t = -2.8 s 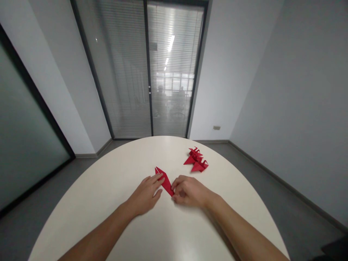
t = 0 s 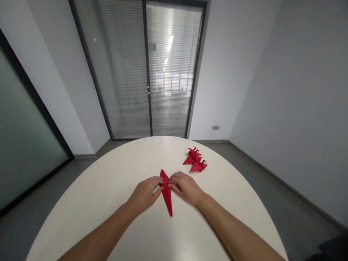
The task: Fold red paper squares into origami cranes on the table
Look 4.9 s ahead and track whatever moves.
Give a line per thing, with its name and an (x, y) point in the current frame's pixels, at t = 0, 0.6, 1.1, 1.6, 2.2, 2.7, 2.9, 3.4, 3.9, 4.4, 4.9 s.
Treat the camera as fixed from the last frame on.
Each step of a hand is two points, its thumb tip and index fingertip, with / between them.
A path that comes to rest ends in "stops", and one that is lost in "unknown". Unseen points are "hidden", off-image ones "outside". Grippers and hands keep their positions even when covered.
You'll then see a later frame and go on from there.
red origami paper crane: (166, 188) (164, 182) (167, 176) (167, 187) (167, 189) (169, 187) (167, 180) (165, 179) (164, 172) stops
left hand: (161, 187)/(166, 183) (158, 182)/(164, 179) (161, 180)/(164, 178) (162, 178)/(165, 177) (164, 180)/(165, 179) (164, 181)/(166, 181) (161, 178)/(162, 178) (160, 179)/(161, 180) (158, 177)/(161, 175) (165, 183)/(167, 180) (165, 183)/(165, 180)
right hand: (169, 185)/(169, 186) (171, 183)/(166, 181) (170, 180)/(166, 178) (170, 177)/(165, 176) (168, 181)/(166, 176) (168, 182)/(167, 174) (169, 183)/(167, 174) (171, 177)/(172, 174) (165, 178)/(166, 176) (166, 180)/(165, 175) (166, 181)/(162, 176)

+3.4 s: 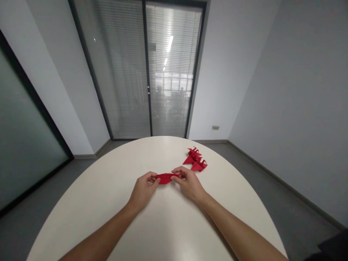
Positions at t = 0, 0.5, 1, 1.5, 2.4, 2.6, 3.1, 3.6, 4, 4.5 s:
red origami paper crane: (165, 178) (164, 172) (165, 170) (164, 170) (164, 172) (165, 172) (165, 176) stops
right hand: (172, 177)/(172, 173) (166, 178)/(166, 175) (166, 179)/(165, 174) (166, 181)/(163, 176) (168, 177)/(167, 176) (168, 177)/(169, 175) (167, 178)/(167, 177) (168, 177)/(169, 180) (169, 180)/(171, 178) (170, 178)/(172, 175)

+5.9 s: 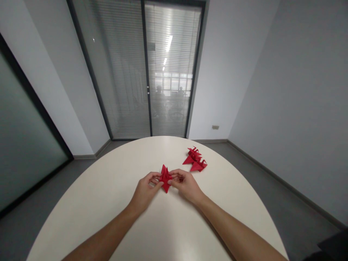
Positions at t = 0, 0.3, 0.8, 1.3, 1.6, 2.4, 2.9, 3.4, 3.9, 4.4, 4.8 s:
right hand: (168, 182)/(167, 175) (169, 181)/(166, 176) (169, 180)/(168, 179) (169, 180)/(168, 180) (169, 178)/(168, 179) (168, 180)/(167, 180) (169, 178)/(168, 175) (174, 172)/(172, 169) (175, 173)/(174, 174) (172, 174)/(174, 174) (171, 175)/(171, 175)

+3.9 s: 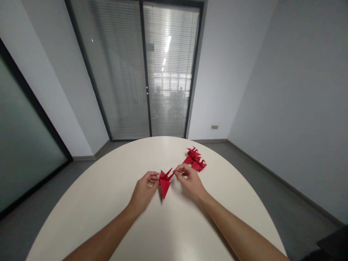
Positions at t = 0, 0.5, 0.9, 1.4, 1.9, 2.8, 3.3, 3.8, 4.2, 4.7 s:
right hand: (176, 172)/(175, 173) (173, 173)/(174, 173) (172, 174)/(172, 174) (172, 175)/(172, 176) (171, 176)/(171, 173) (172, 174)/(171, 173) (171, 177)/(171, 177) (171, 177)/(172, 177) (171, 176)/(176, 171) (174, 172)/(175, 165)

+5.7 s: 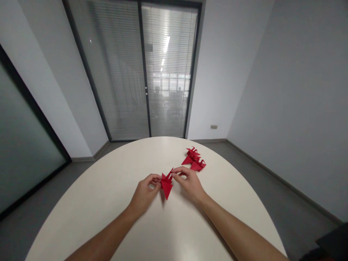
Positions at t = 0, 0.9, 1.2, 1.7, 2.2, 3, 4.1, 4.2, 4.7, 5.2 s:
red origami paper crane: (167, 185) (167, 185) (167, 185) (166, 184) (166, 184) (166, 183) (195, 180) (208, 183) (212, 183) (209, 178)
left hand: (162, 183)/(163, 180) (162, 183)/(163, 181) (162, 184)/(163, 181) (161, 182)/(161, 178) (161, 182)/(161, 178) (160, 182)/(160, 178) (158, 189)/(155, 186) (158, 191)/(156, 187) stops
right hand: (172, 174)/(171, 173) (171, 177)/(169, 176) (171, 175)/(173, 170) (174, 173)/(172, 171) (174, 174)/(172, 177) (173, 174)/(171, 176) (198, 188)/(204, 183) (209, 189)/(217, 187) (214, 187)/(220, 187) (211, 183)/(217, 182)

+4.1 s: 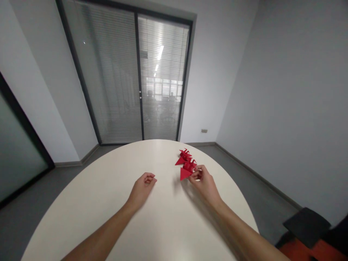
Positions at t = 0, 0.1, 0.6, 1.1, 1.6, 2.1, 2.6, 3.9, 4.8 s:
red origami paper crane: (187, 170) (197, 172) (200, 174) (198, 170) (196, 169) (196, 169) (196, 169) (188, 167) (161, 170)
left hand: (157, 178)/(155, 177) (158, 180)/(155, 178) (159, 181)/(157, 179) (159, 179)/(157, 178) (156, 181)/(157, 177) (157, 184)/(160, 172) unknown
right hand: (189, 176)/(194, 172) (198, 176)/(204, 175) (202, 177)/(207, 177) (199, 174)/(204, 173) (201, 174)/(204, 165) (165, 182)/(166, 170) unknown

